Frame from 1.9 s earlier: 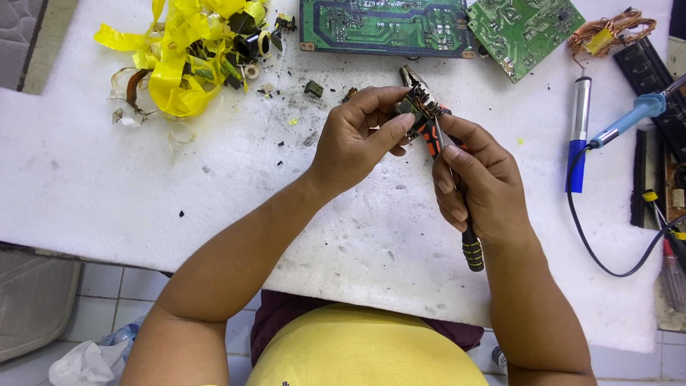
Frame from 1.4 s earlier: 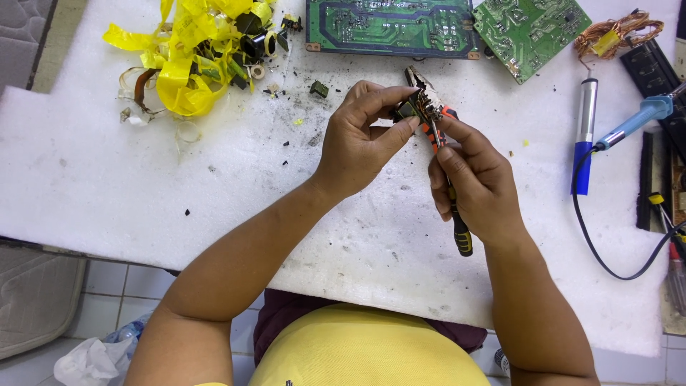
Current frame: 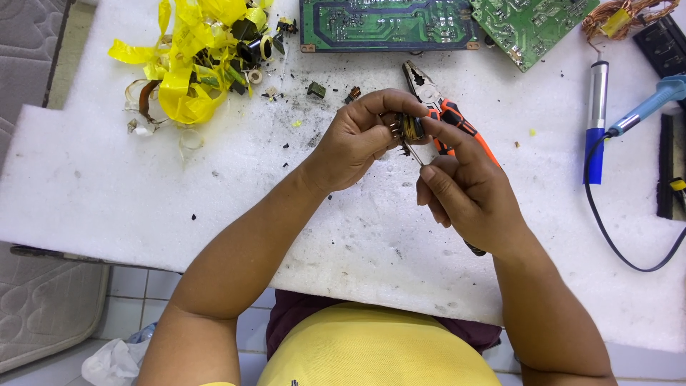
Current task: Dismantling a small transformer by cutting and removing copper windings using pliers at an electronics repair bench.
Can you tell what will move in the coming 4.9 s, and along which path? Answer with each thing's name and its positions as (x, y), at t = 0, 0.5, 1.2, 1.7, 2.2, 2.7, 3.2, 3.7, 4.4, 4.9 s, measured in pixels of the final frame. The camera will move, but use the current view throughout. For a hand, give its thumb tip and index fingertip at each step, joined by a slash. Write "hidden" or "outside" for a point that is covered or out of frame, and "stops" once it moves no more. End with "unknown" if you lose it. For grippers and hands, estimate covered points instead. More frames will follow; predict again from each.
small transformer with copper windings: (408, 128) (417, 126) (411, 115) (372, 85) (348, 69) stops
orange and black pliers: (441, 113) (441, 113) (441, 113) (437, 113) (408, 128) stops
black and yellow screwdriver: (421, 165) (442, 154) (491, 112) (507, 155) stops
left hand: (396, 134)/(419, 110) (407, 132)/(428, 102) (405, 123)/(420, 90) (373, 92)/(380, 67) (352, 76)/(358, 50) (353, 77)/(359, 51) stops
right hand: (430, 172)/(424, 123) (450, 161)/(440, 115) (495, 127)/(490, 111) (425, 154)/(450, 127) (415, 161)/(424, 152) (412, 163)/(423, 158) (414, 162)/(426, 150) (413, 170)/(427, 166) (414, 165)/(425, 155) (410, 164)/(422, 151)

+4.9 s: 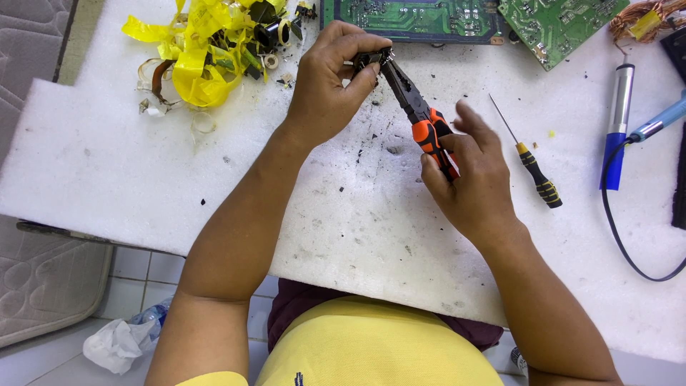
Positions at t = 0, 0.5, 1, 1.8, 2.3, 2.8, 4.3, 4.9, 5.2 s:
small transformer with copper windings: (372, 59) (380, 61) (373, 61) (375, 57) (367, 63) (363, 67) (376, 60) (351, 76) (344, 68)
orange and black pliers: (426, 124) (430, 127) (428, 130) (431, 126) (419, 135) (412, 136) (417, 139) (404, 150) (397, 153)
left hand: (374, 66)/(388, 42) (396, 72)/(396, 40) (374, 60)/(384, 42) (369, 44)/(387, 37) (359, 39)/(382, 39) (362, 43)/(386, 49) (369, 45)/(375, 70) (352, 40)/(344, 70) (302, 16)/(343, 57)
right hand: (427, 160)/(440, 147) (430, 157)/(446, 111) (436, 162)/(438, 116) (435, 159)/(440, 116) (426, 163)/(430, 122) (423, 156)/(426, 119) (428, 170)/(416, 146) (412, 180)/(403, 154) (406, 184)/(401, 153)

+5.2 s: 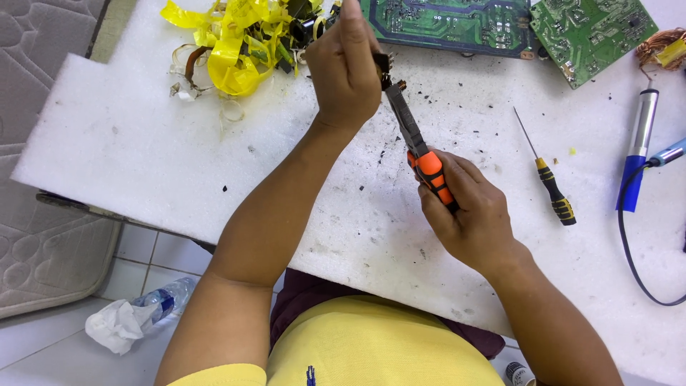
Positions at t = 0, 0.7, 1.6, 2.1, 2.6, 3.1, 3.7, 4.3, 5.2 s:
small transformer with copper windings: (382, 70) (379, 64) (362, 69) (377, 88) (382, 90) (385, 89) (378, 79) (386, 86) (390, 85)
orange and black pliers: (423, 157) (413, 156) (449, 147) (440, 174) (432, 172) (425, 171) (420, 171) (424, 171) (436, 169)
left hand: (350, 16)/(379, 58) (347, 11)/(377, 57) (324, 21)/(360, 62) (328, 41)/(384, 77) (347, 55)/(387, 80) (368, 55)/(390, 77) (359, 39)/(381, 67) (370, 46)/(389, 75) (390, 21)/(419, 88)
right hand: (428, 189)/(426, 157) (417, 189)/(425, 150) (445, 180)/(437, 153) (436, 205)/(428, 188) (432, 203)/(443, 206) (423, 201)/(424, 192) (423, 201)/(419, 199) (426, 200)/(411, 184) (437, 196)/(465, 207)

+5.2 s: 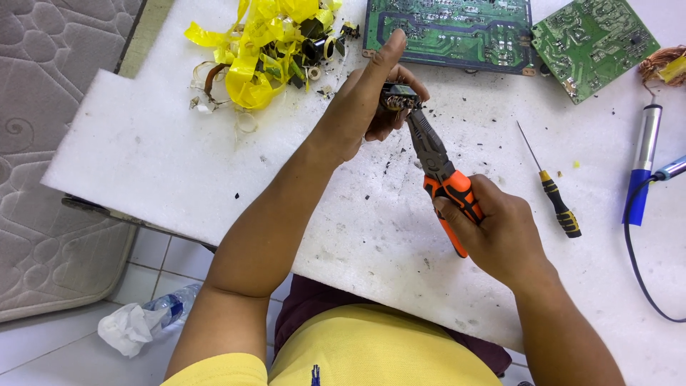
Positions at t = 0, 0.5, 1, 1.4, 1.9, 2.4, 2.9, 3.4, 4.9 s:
small transformer with copper windings: (398, 98) (414, 94) (423, 93) (419, 98) (417, 101) (403, 91) (387, 65) (412, 60) (469, 147)
orange and black pliers: (443, 179) (445, 177) (450, 171) (448, 180) (455, 179) (443, 178) (453, 171) (461, 152) (496, 148)
left hand: (397, 40)/(426, 101) (413, 66)/(403, 84) (416, 75)/(418, 77) (408, 67)/(419, 81) (414, 70)/(410, 88) (396, 48)/(409, 81) (369, 35)/(395, 54) (412, 76)/(416, 31) (474, 144)/(488, 134)
right hand: (443, 205)/(470, 216) (449, 203)/(473, 212) (449, 197)/(452, 191) (455, 206)/(485, 211) (460, 207)/(455, 201) (450, 207)/(464, 205) (456, 199)/(470, 202) (459, 181)/(460, 183) (459, 162)/(484, 130)

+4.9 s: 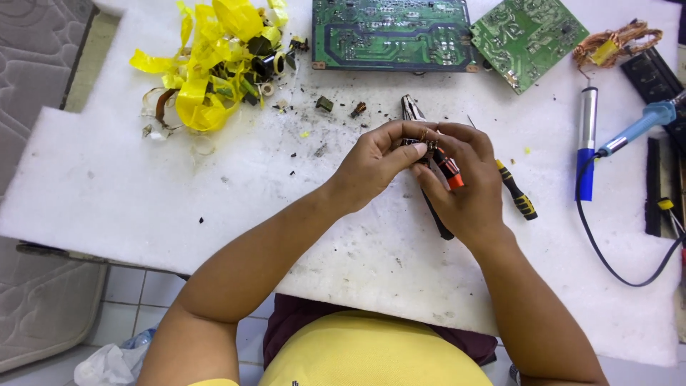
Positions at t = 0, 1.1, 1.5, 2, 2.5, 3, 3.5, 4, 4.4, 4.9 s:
small transformer with copper windings: (420, 148) (428, 162) (392, 117) (367, 96) (359, 91) (353, 94) stops
orange and black pliers: (437, 155) (437, 155) (437, 155) (424, 147) (434, 127) (402, 156) (393, 158) (381, 160) (375, 160) (374, 160)
left hand: (424, 144)/(436, 133) (424, 155)/(428, 134) (394, 116)/(399, 100) (361, 78)/(368, 81) (351, 70)/(361, 80) (346, 71)/(369, 85) (344, 74)/(368, 93) (341, 73)/(355, 100) stops
right hand: (413, 162)/(431, 130) (428, 167)/(431, 149) (422, 166)/(442, 159) (417, 189)/(437, 176) (460, 167)/(452, 179) (439, 184)/(416, 186) (432, 185)/(411, 188) (425, 187)/(402, 179) (418, 186)/(394, 177) (417, 185)/(395, 177)

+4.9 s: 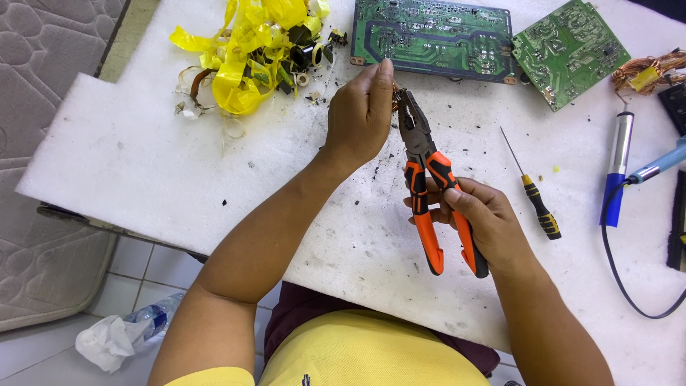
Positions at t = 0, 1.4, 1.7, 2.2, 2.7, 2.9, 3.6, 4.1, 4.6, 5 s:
small transformer with copper windings: (394, 96) (383, 90) (375, 106) (382, 88) (387, 80) (386, 80) (372, 103) (372, 105) (374, 109) (379, 91)
orange and black pliers: (424, 160) (423, 161) (420, 167) (418, 161) (417, 155) (417, 154) (414, 160) stops
left hand: (386, 69)/(391, 100) (382, 64)/(396, 89) (391, 54)/(379, 100) (371, 47)/(388, 88) (369, 38)/(386, 78) (368, 35)/(387, 77) (375, 58)/(380, 93) (374, 62)/(376, 96) (382, 67)/(381, 104) (367, 49)/(385, 86)
right hand: (448, 191)/(423, 180) (442, 195)/(423, 193) (434, 203)/(450, 213) (427, 199)/(441, 201) (421, 190)/(436, 196) (417, 189)/(435, 195) (424, 210)/(419, 192) (431, 199)/(424, 187) (437, 196)/(419, 168) (417, 199)/(423, 177)

